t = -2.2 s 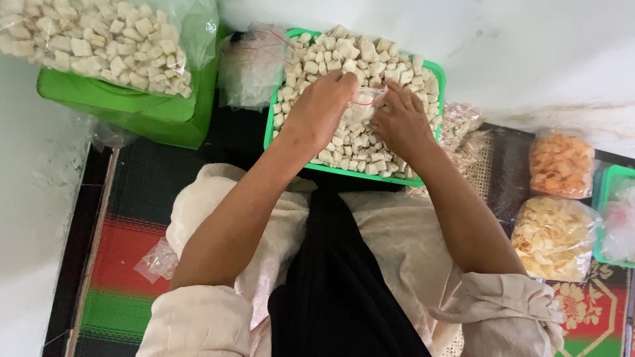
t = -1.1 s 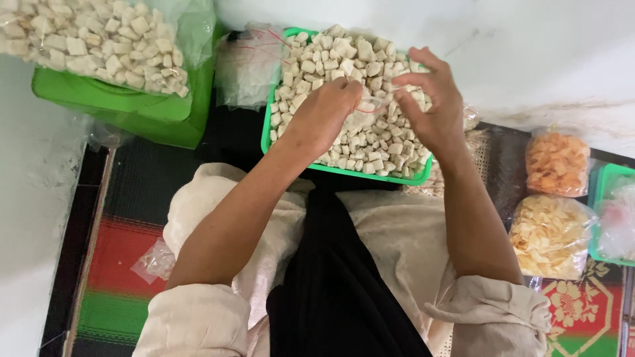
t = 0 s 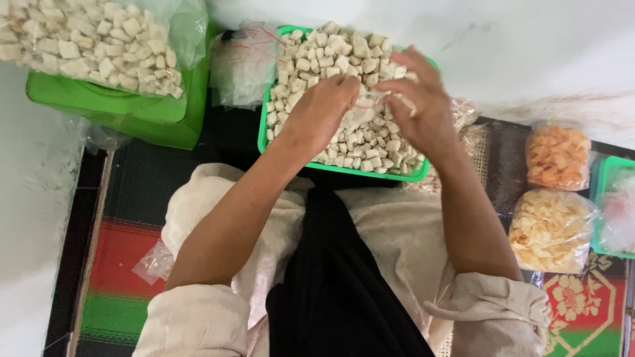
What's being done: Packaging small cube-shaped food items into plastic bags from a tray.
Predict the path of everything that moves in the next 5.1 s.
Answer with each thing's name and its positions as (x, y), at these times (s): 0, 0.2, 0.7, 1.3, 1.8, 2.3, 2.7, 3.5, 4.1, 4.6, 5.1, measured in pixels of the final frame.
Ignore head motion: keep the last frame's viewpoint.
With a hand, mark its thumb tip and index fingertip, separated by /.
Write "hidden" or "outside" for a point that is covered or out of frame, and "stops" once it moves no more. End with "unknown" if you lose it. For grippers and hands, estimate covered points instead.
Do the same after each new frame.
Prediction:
small clear zip bag with red seal: (361, 112) (358, 98) (357, 100) (357, 98) (356, 96) (355, 95) (358, 98) (357, 107) (359, 120) (360, 118) (363, 113)
left hand: (339, 105)/(347, 112) (328, 96)/(339, 99) (326, 97)/(337, 100) (328, 94)/(336, 99) (324, 93)/(336, 97) (321, 95)/(336, 96) (331, 93)/(339, 97) (334, 101)/(341, 104) (355, 112)/(351, 110) stops
right hand: (388, 93)/(377, 89) (403, 96)/(398, 101) (411, 129)/(404, 126) (406, 120)/(387, 113) (398, 102)/(391, 92) (404, 113)/(400, 116) (390, 135)/(391, 129) (401, 92)/(401, 93) (365, 109)/(366, 108) (380, 110)/(363, 110) (401, 110)/(375, 95)

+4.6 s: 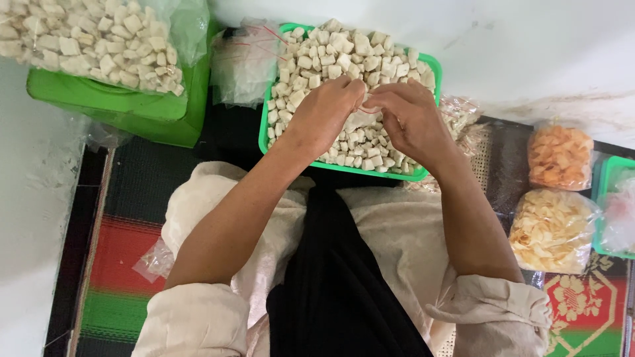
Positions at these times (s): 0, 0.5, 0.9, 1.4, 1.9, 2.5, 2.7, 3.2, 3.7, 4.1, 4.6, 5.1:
small clear zip bag with red seal: (362, 116) (365, 110) (366, 105) (364, 105) (364, 105) (363, 105) (364, 105) (363, 106) (365, 119) (367, 115) (358, 94) (357, 95)
left hand: (356, 108)/(351, 108) (355, 105)/(352, 105) (350, 102)/(346, 102) (347, 104)/(344, 101) (346, 103)/(344, 100) (348, 103)/(344, 102) (344, 104)/(344, 101) (345, 103)/(343, 102) (357, 110)/(358, 111) (355, 106)/(356, 108) (333, 90)/(339, 95) (332, 91)/(339, 94)
right hand: (382, 107)/(365, 108) (403, 107)/(377, 92) (419, 140)/(418, 140) (422, 115)/(408, 104) (423, 128)/(415, 124) (414, 132)/(413, 127) (411, 134)/(410, 126) (409, 127)/(409, 125) (378, 105)/(377, 97) (389, 98)/(379, 95) (376, 116)/(371, 120) (374, 140)/(371, 134)

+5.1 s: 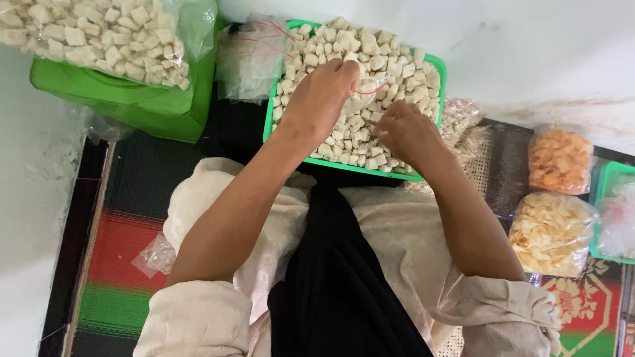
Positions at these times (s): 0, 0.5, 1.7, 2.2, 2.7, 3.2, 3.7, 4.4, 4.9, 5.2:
small clear zip bag with red seal: (364, 93) (363, 94) (368, 116) (367, 98) (366, 98) (363, 98) (363, 99) (365, 104) (369, 116) (368, 115)
left hand: (339, 89)/(346, 92) (329, 91)/(343, 99) (361, 108)/(360, 106) (337, 95)/(349, 99) (336, 95)/(345, 99) (333, 96)/(345, 98) (335, 96)/(346, 96) (335, 100)/(348, 103) (358, 111)/(357, 108) (357, 110)/(356, 107)
right hand: (378, 140)/(375, 134) (376, 140)/(377, 136) (395, 99)/(379, 105) (422, 106)/(394, 107) (395, 131)/(374, 122) (377, 131)/(377, 118) (373, 125)/(371, 121) (410, 86)/(409, 86) (385, 97)/(377, 98) (390, 98)/(375, 101)

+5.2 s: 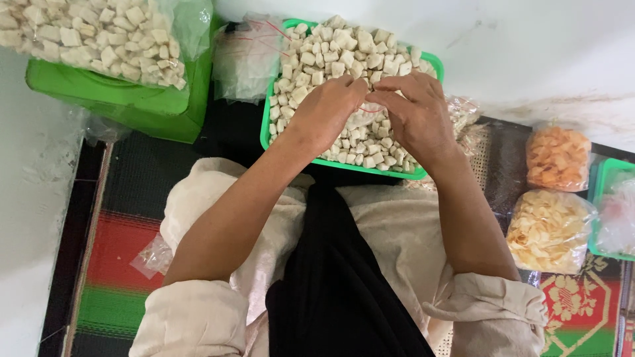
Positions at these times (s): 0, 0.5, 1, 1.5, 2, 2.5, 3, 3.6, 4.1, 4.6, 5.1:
small clear zip bag with red seal: (364, 114) (364, 115) (361, 115) (363, 121) (368, 121) (366, 119) (371, 127) (365, 127) (365, 132) (425, 113) (487, 134)
left hand: (354, 108)/(352, 105) (355, 108)/(352, 107) (352, 108)/(351, 106) (352, 115)/(351, 112) (355, 109)/(358, 105) (354, 114)/(358, 113) (369, 112)/(367, 105) (366, 108)/(364, 111) (369, 118)/(363, 118) (379, 109)/(370, 105) (358, 106)/(350, 108)
right hand: (386, 96)/(371, 100) (387, 98)/(368, 100) (390, 104)/(374, 105) (377, 116)/(377, 109) (380, 110)/(376, 108) (382, 113)/(384, 107) (381, 108)/(385, 104) (377, 110)/(376, 95) (375, 118)/(375, 113) (453, 106)/(451, 107) (514, 123)/(509, 131)

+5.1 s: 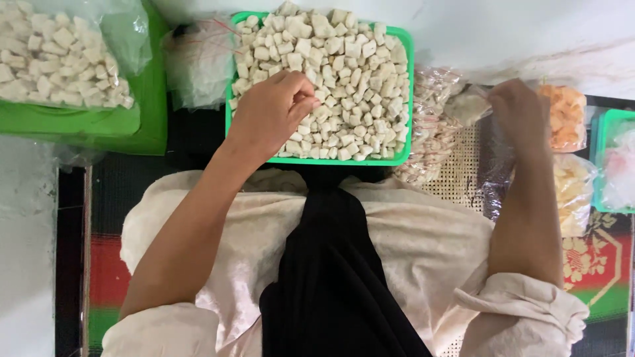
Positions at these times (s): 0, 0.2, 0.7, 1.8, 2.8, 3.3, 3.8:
small clear zip bag with red seal: (467, 107) (463, 108) (449, 109) (417, 72) hidden hidden hidden
left hand: (315, 103)/(305, 106) (317, 100)/(309, 103) (312, 100)/(303, 98) (307, 124)/(295, 112) (308, 103)/(290, 108) (320, 107)/(308, 111) (321, 105)/(310, 113)
right hand: (493, 92)/(490, 101) (484, 98)/(473, 93) (463, 95)/(457, 96) (428, 40)/(423, 43) (184, 46)/(176, 39) (204, 55)/(193, 45) (203, 30)/(198, 31)

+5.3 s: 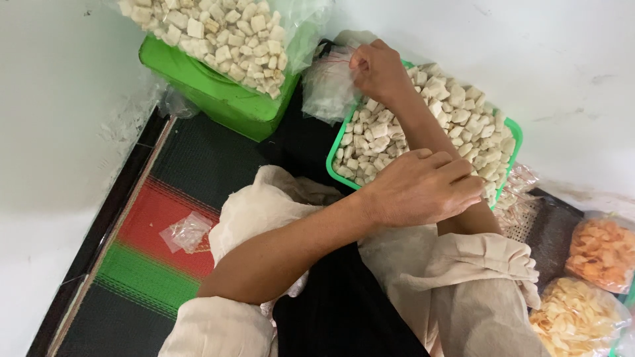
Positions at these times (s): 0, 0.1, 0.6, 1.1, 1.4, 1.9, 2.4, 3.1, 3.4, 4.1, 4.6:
small clear zip bag with red seal: (335, 77) (335, 75) (351, 52) (421, 62) (453, 148) (446, 153) (461, 163) (484, 163) (477, 174) (457, 158) (448, 117)
left hand: (477, 186)/(465, 188) (472, 184)/(463, 187) (473, 190)/(466, 184) (443, 101)/(451, 69) (477, 127)/(464, 126) (458, 161)/(445, 148) (462, 178)/(449, 161) (458, 167)/(453, 162) (468, 166)/(492, 154) (435, 153)/(439, 150) (434, 107)/(429, 108)
right hand: (358, 76)/(352, 71) (357, 90)/(353, 65) (348, 77)/(355, 30) (465, 66)/(443, 40) (503, 139)/(489, 123) (542, 159)/(547, 138) (488, 180)/(483, 169) (508, 168)/(517, 162) (492, 167)/(486, 163) (477, 157)/(472, 154) (485, 140)/(480, 128)

